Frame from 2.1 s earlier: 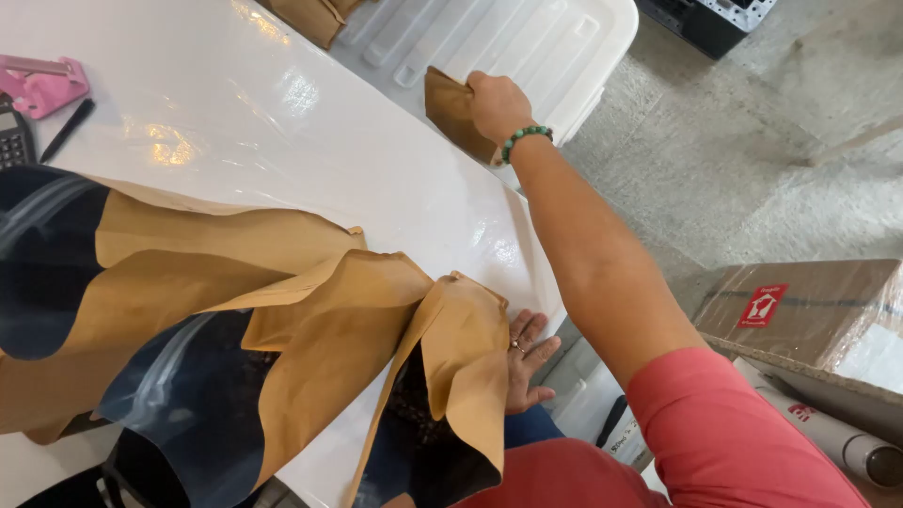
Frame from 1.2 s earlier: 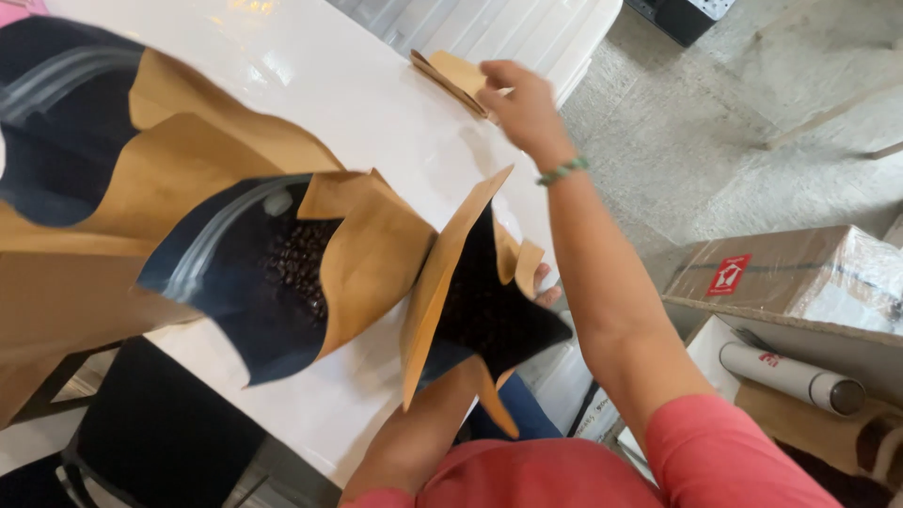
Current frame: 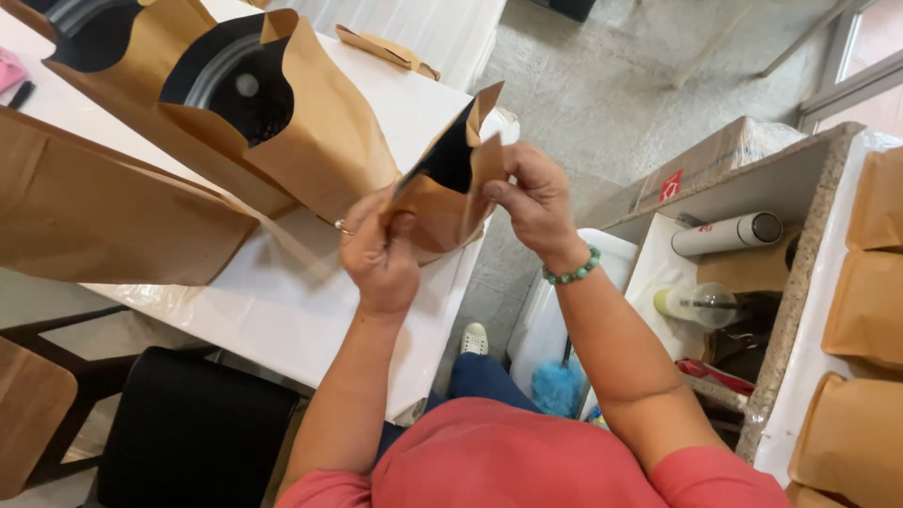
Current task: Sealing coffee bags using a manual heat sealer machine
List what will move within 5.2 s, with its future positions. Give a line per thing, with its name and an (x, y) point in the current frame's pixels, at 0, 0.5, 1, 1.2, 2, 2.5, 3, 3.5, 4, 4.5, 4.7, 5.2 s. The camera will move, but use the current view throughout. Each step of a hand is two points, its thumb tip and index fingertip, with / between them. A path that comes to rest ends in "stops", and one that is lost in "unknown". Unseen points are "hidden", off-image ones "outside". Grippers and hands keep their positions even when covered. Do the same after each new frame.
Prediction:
kraft paper coffee bag: (449, 190) (493, 306) outside outside outside outside outside outside outside outside outside outside
left hand: (407, 213)/(409, 208) (433, 273)/(418, 287) outside outside outside outside outside outside outside outside outside outside
right hand: (484, 184)/(494, 184) (559, 363)/(558, 356) outside outside outside outside outside outside outside outside outside outside

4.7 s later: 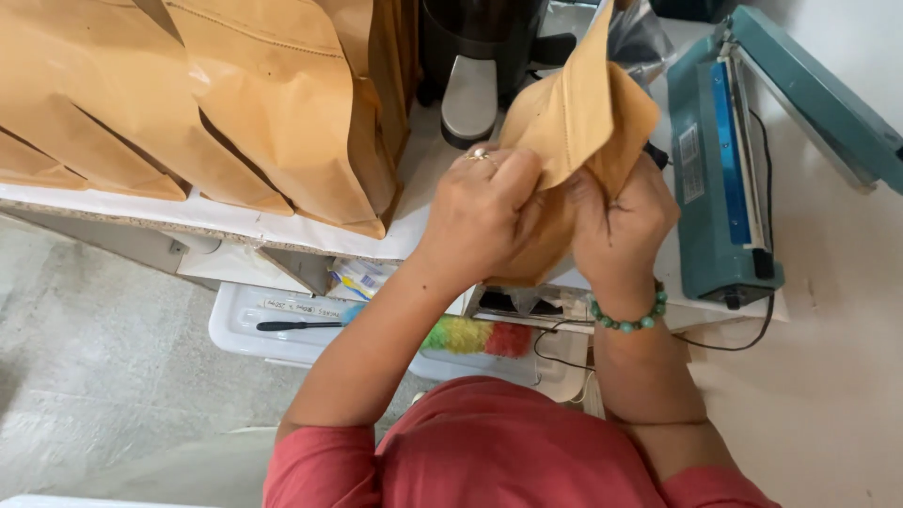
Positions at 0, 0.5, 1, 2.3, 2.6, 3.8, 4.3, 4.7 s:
kraft paper coffee bag: (567, 148) (573, 147) (563, 169) (560, 182) (571, 168) (536, 139) (541, 128) (554, 135)
left hand: (533, 182)/(513, 197) (586, 234)/(551, 82) (546, 154)/(517, 179) (549, 135)/(540, 51) (549, 114)/(559, 85) (504, 81)/(481, 127) (519, 90)/(543, 83) (545, 120)/(540, 136)
right hand: (580, 167)/(593, 175) (628, 219)/(562, 116) (561, 201)/(651, 109) (590, 131)/(600, 126) (623, 106)/(628, 101) (531, 154)/(635, 49) (472, 235)/(567, 106) (540, 225)/(575, 111)

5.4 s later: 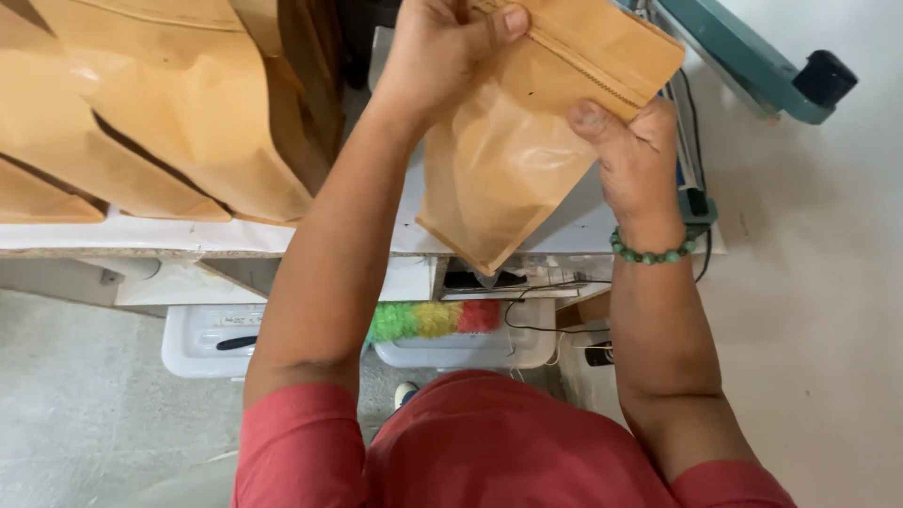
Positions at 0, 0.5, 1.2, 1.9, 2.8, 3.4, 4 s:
kraft paper coffee bag: (533, 127) (546, 116) (582, 164) (574, 152) (572, 149) (577, 151) (569, 153)
teal heat sealer lever arm: (748, 49) (748, 49) (748, 49) (748, 49) outside (768, 33) (753, 38)
left hand: (528, 16)/outside (498, 21)/(482, 53) (635, 104)/(642, 111) (628, 93)/(623, 104) (626, 91)/(625, 104) stops
right hand: (575, 107)/(572, 60) (601, 107)/(614, 153) (630, 212)/(637, 195) (631, 172)/(625, 174) (810, 50)/(836, 47) (730, 110)/(750, 146) (725, 121)/(744, 155)

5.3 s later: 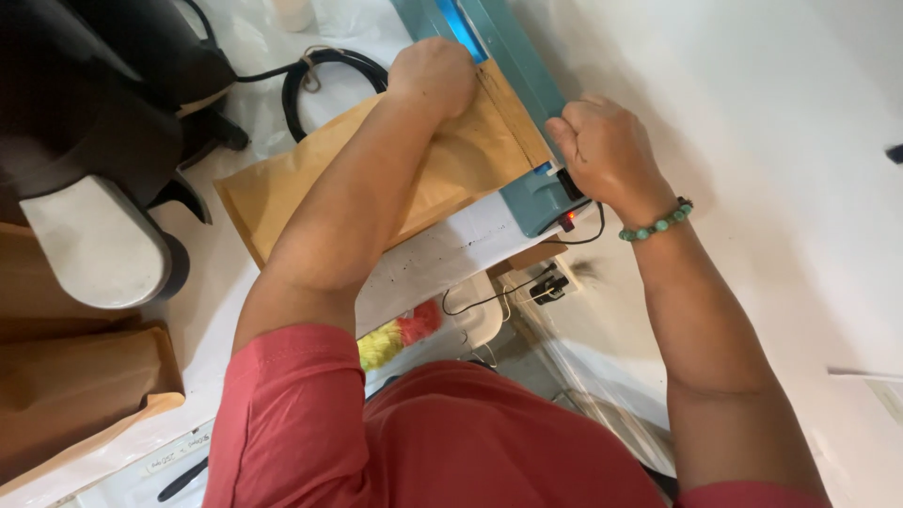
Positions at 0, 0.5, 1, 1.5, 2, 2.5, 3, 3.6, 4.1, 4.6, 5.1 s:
kraft paper coffee bag: (416, 172) (418, 171) (419, 171) (418, 172) (420, 171) (419, 172) (409, 172) (436, 181) (325, 259) (390, 295) (412, 220)
teal heat sealer lever arm: (519, 71) (517, 66) (520, 67) (521, 65) (524, 66) (522, 65) (606, 37) stops
left hand: (448, 75)/(455, 85) (447, 76)/(454, 86) (450, 74)/(453, 86) (449, 76)/(454, 87) (451, 75)/(454, 86) (450, 75)/(453, 85) (456, 75)/(450, 93) (395, 11)/(372, 50) (178, 114)/(135, 221) (306, 295)/(337, 172) (290, 111)/(317, 135)
right hand: (554, 118)/(583, 145) (554, 118)/(582, 146) (555, 113)/(584, 143) (561, 109)/(589, 141) (562, 110)/(587, 144) (566, 108)/(589, 142) (619, 164)/(692, 121) (569, 93)/(559, 55) (359, 83)/(423, 32) (367, 272)/(356, 175) (460, 241)/(443, 219)

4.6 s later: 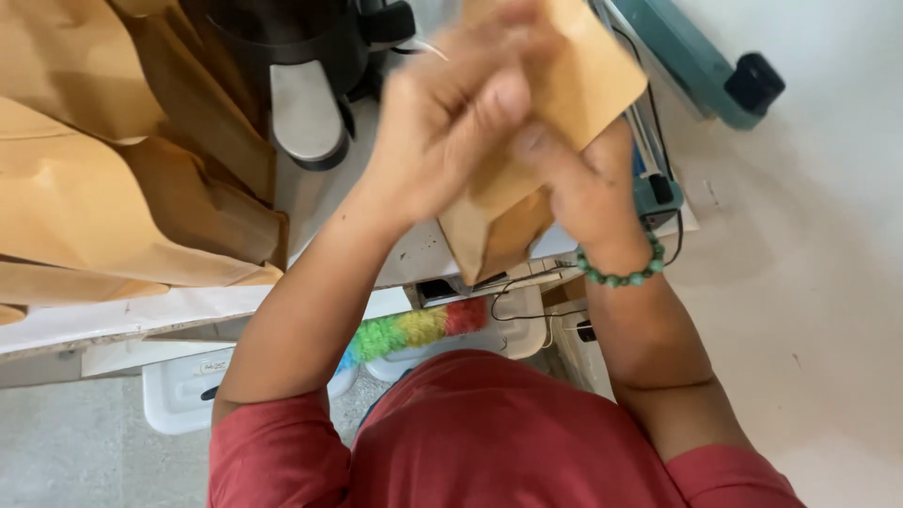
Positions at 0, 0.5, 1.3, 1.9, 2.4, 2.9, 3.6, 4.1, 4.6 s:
kraft paper coffee bag: (536, 141) (549, 122) (552, 176) (530, 152) (531, 145) (531, 149) (530, 154) (528, 152) (525, 159)
teal heat sealer lever arm: (684, 54) (684, 54) (684, 54) (684, 54) (684, 54) outside (681, 40) (669, 52) (665, 57)
left hand: (513, 77)/(539, 27) (492, 13)/(499, 41) (627, 113)/(610, 122) (578, 82)/(564, 94) (577, 76)/(571, 85) (574, 77)/(569, 88) (570, 79)/(567, 93) (567, 80)/(567, 93) (568, 86)/(565, 99)
right hand: (520, 127)/(536, 53) (589, 135)/(573, 129) (598, 218)/(603, 208) (599, 161)/(597, 158) (597, 187)/(583, 210) (765, 16)/(799, 53) (680, 112)/(703, 147) (669, 125)/(686, 153) (673, 123)/(694, 155)

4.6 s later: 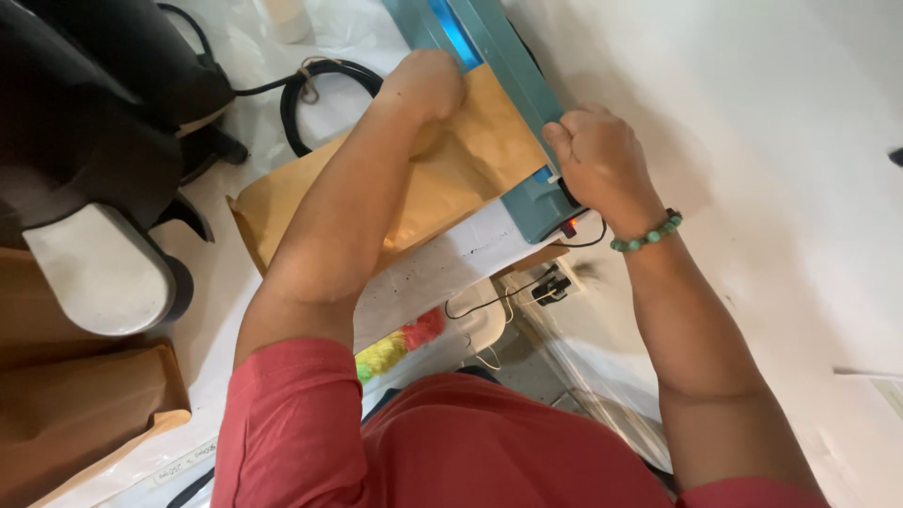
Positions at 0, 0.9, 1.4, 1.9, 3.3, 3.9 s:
kraft paper coffee bag: (416, 176) (417, 175) (419, 174) (407, 168) (284, 372) (275, 400)
teal heat sealer lever arm: (516, 71) (513, 64) (515, 63) (545, 43) (579, 200) (579, 200)
left hand: (435, 86)/(437, 100) (434, 89)/(438, 102) (437, 88)/(440, 101) (446, 67)/(432, 85) (185, 212)/(177, 207) (15, 328)/(56, 363)
right hand: (550, 124)/(579, 155) (554, 123)/(582, 154) (555, 121)/(584, 153) (627, 94)/(642, 59) (214, 212)/(227, 183) (261, 226)/(315, 202)

